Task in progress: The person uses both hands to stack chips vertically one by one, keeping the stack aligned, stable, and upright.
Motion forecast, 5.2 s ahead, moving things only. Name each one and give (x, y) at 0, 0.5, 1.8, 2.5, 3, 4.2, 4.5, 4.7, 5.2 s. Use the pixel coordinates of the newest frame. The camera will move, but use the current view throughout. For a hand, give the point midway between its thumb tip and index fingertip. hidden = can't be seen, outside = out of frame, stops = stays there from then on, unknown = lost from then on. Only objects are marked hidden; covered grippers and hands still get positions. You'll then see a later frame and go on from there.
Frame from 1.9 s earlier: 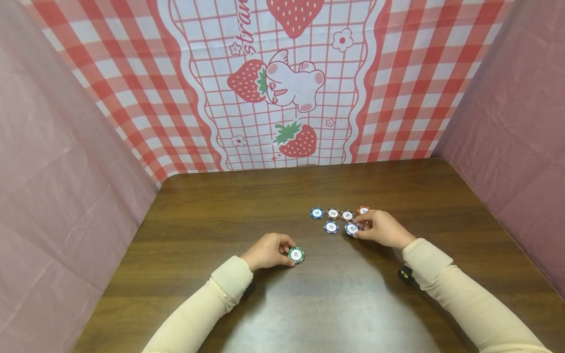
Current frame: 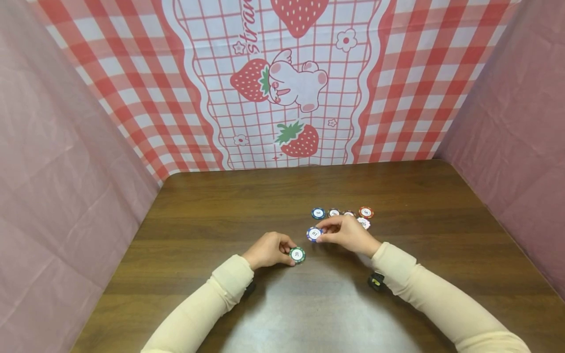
purple-edged poker chip: (314, 233) (304, 242) (298, 253) stops
right hand: (321, 234) (310, 243) (305, 254) (304, 256) (304, 252) (343, 220) (356, 216) (362, 216) (371, 221)

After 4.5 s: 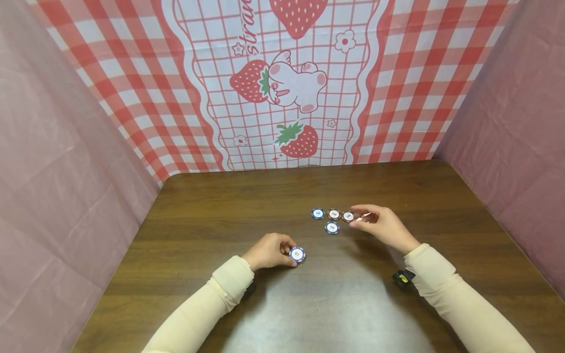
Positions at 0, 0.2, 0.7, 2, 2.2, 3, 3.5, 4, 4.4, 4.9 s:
white poker chip: (362, 224) (362, 224) (362, 224) (362, 224) (362, 225) (361, 227) (361, 226) (361, 221) (357, 215) (349, 215)
right hand: (355, 217) (362, 216) (370, 221) (366, 226) (365, 226) (366, 228) (367, 229) (366, 222) (363, 216) (354, 216)

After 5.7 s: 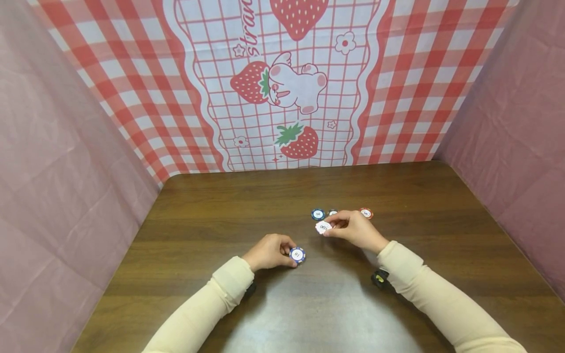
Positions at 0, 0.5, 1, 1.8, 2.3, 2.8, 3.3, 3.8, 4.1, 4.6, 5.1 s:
white poker chip: (323, 227) (312, 235) (306, 242) (302, 250) (300, 252) stops
right hand: (329, 228) (317, 237) (311, 243) (308, 251) (307, 252) (304, 254) (304, 254) (310, 243) (318, 236) (344, 219) (364, 208)

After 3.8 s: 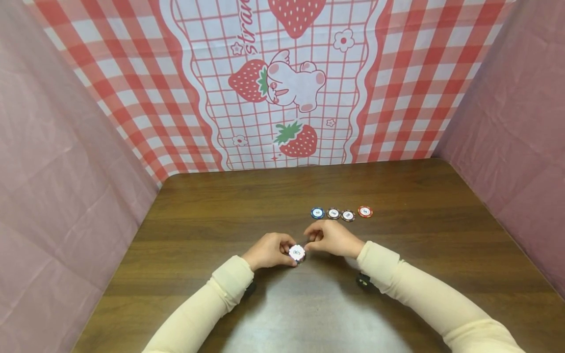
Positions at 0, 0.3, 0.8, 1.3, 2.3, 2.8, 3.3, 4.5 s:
right hand: (309, 242) (317, 234) (344, 217) (363, 206) (373, 207) (371, 210) stops

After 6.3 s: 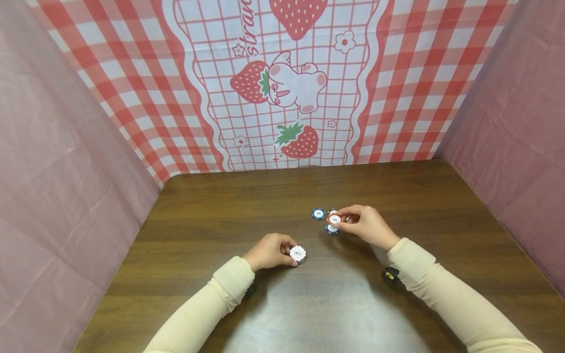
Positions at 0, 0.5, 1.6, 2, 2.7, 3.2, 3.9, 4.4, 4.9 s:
red-edged poker chip: (335, 220) (319, 230) (300, 250) stops
right hand: (341, 221) (325, 231) (305, 250) (303, 254) (302, 253) (302, 253) (303, 251) (313, 239) (338, 221)

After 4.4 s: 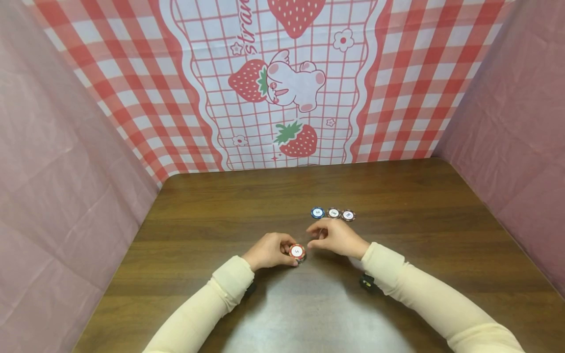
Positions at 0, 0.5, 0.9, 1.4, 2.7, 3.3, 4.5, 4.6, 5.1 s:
dark brown-edged poker chip: (348, 215) (348, 215) (348, 215) (348, 215) (348, 215) (347, 216) (343, 210) (341, 211) (330, 217)
right hand: (312, 238) (337, 219) (349, 210) (351, 209) (351, 216) (353, 217) (349, 212) (348, 212) (336, 216)

